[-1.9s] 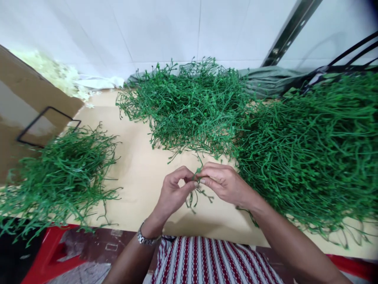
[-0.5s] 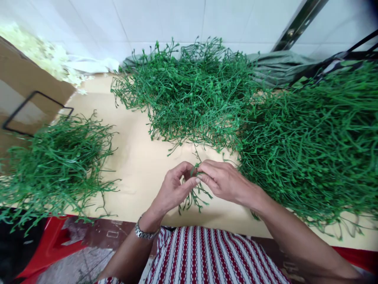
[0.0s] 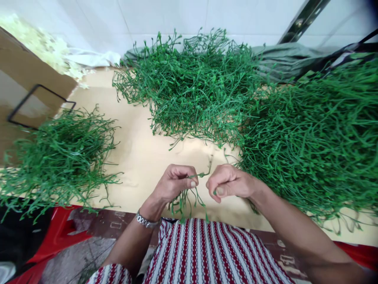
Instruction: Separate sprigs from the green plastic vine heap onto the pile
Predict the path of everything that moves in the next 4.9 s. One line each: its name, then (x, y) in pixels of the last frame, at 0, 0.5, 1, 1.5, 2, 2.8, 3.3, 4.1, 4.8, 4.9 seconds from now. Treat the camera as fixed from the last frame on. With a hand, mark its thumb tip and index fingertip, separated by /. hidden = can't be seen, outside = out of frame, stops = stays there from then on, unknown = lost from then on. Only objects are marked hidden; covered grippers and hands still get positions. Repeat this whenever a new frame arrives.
branched green plastic sprig: (189, 196) (197, 182) (201, 178) (187, 196) (196, 178) (198, 189) (195, 184) (195, 189) (200, 198) (200, 200)
small bunch of green plastic buds: (216, 192) (223, 193) (229, 194) (237, 195) (212, 168) (215, 175) (214, 174) (213, 179) (214, 188) (216, 188)
left hand: (203, 185)/(199, 189) (199, 165)/(205, 160) (202, 167)/(199, 173) (202, 186)/(195, 189) (200, 169)/(200, 168) (202, 178)/(200, 177) (202, 177)/(199, 172) (200, 183)/(197, 189) (206, 197)/(195, 199) (208, 200)/(198, 202)
right hand: (212, 190)/(216, 200) (200, 171)/(196, 168) (209, 167)/(205, 169) (231, 196)/(231, 208) (199, 174)/(206, 175) (204, 181)/(202, 185) (205, 176)/(201, 176) (207, 183)/(216, 184) (211, 192)/(218, 198) (211, 195)/(220, 200)

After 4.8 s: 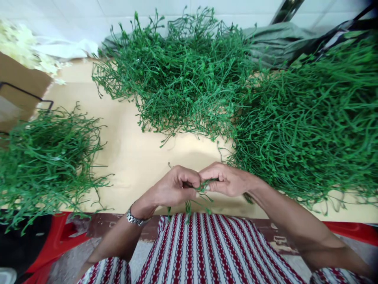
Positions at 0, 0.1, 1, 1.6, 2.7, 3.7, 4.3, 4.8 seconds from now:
branched green plastic sprig: (193, 196) (193, 198) (197, 178) (194, 182) (191, 171) hidden hidden (197, 165)
small bunch of green plastic buds: (207, 184) (209, 185) (210, 167) (208, 175) (276, 143) hidden hidden (215, 162)
left hand: (198, 195)/(188, 197) (200, 197)/(190, 200) (200, 174)/(199, 179) (199, 176)/(195, 175) (191, 162)/(193, 159) unknown
right hand: (204, 189)/(211, 194) (204, 192)/(213, 196) (203, 167)/(202, 175) (197, 181)/(201, 187) (260, 147)/(255, 150) (199, 167)/(200, 157) unknown

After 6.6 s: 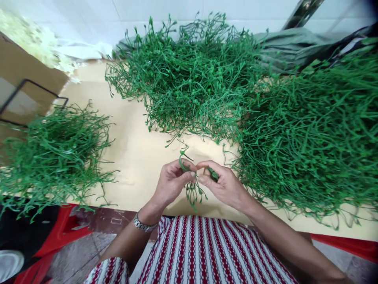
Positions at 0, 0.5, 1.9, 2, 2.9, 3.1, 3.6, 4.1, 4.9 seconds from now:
branched green plastic sprig: (191, 180) (193, 177) (189, 173) (189, 172) (195, 173) (193, 174) (192, 182) (189, 176) (190, 183)
small bunch of green plastic buds: (213, 174) (208, 178) (213, 172) (210, 174) (201, 194) (198, 197) (207, 180) stops
left hand: (197, 174)/(195, 172) (200, 174)/(199, 173) (190, 159)/(193, 160) (189, 157)/(193, 159) (190, 166)/(195, 164) (190, 169)/(192, 173) (192, 175)/(192, 181) (187, 178)/(191, 182) (191, 175)/(192, 177)
right hand: (197, 178)/(194, 171) (202, 180)/(200, 182) (197, 176)/(202, 177) (197, 176)/(201, 177) (205, 178)/(199, 183) (196, 183)/(192, 184) (212, 177)/(192, 171) (213, 177)/(203, 179) (194, 180)/(191, 169)

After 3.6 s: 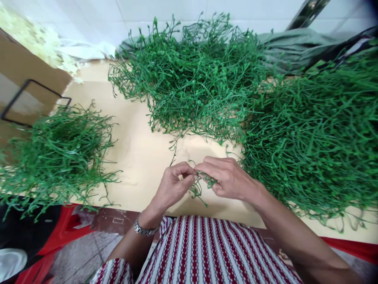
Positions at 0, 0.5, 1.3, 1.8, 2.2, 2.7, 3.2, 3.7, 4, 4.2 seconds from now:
branched green plastic sprig: (196, 183) (193, 177) (193, 184) (195, 180) (198, 184) (195, 187) (195, 191) (198, 184) (203, 184) (203, 176)
small bunch of green plastic buds: (210, 181) (212, 182) (211, 180) (216, 183) (217, 179) (213, 182) (215, 197) (215, 174) (218, 173) (221, 171)
left hand: (195, 176)/(195, 182) (190, 179)/(194, 183) (195, 176)/(196, 179) (194, 174)/(198, 177) (198, 178)/(204, 178) (197, 183)/(197, 186) (196, 190)/(196, 200) (204, 171)/(205, 169) (206, 175)/(208, 173) (205, 173)/(207, 169)
right hand: (216, 178)/(196, 172) (216, 178)/(206, 180) (198, 181)/(195, 170) (202, 182)/(196, 177) (199, 181)/(197, 179) (200, 187)/(203, 188) (212, 195)/(215, 199) (203, 173)/(200, 178) (202, 177)/(208, 179) (206, 172)/(207, 175)

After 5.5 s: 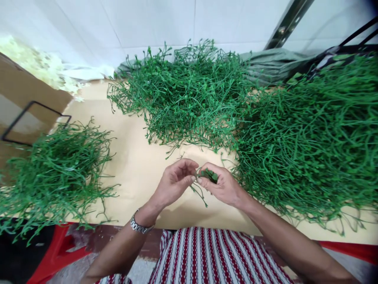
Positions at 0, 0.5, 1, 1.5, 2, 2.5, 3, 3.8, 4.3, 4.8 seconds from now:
branched green plastic sprig: (197, 185) (197, 198) (200, 181) (200, 182) (197, 181) (198, 200) (196, 186) (198, 184) (197, 188) (200, 183)
small bunch of green plastic buds: (209, 175) (208, 195) (215, 169) (218, 174) (213, 177) (211, 202) (217, 179) (209, 176) (211, 180) (219, 174)
left hand: (199, 178)/(197, 171) (193, 195)/(190, 208) (201, 176)/(197, 179) (201, 177)/(197, 177) (195, 180)/(196, 186) (191, 204)/(190, 213) (195, 182)/(191, 184) (196, 171)/(193, 175) (190, 169)/(183, 171) (196, 176)/(193, 174)
right hand: (198, 180)/(199, 180) (208, 198)/(211, 201) (204, 169)/(202, 173) (199, 179)/(201, 178) (198, 184)/(202, 182) (218, 203)/(213, 204) (204, 183)/(206, 185) (195, 179)/(195, 185) (197, 184)/(193, 193) (203, 175)/(197, 173)

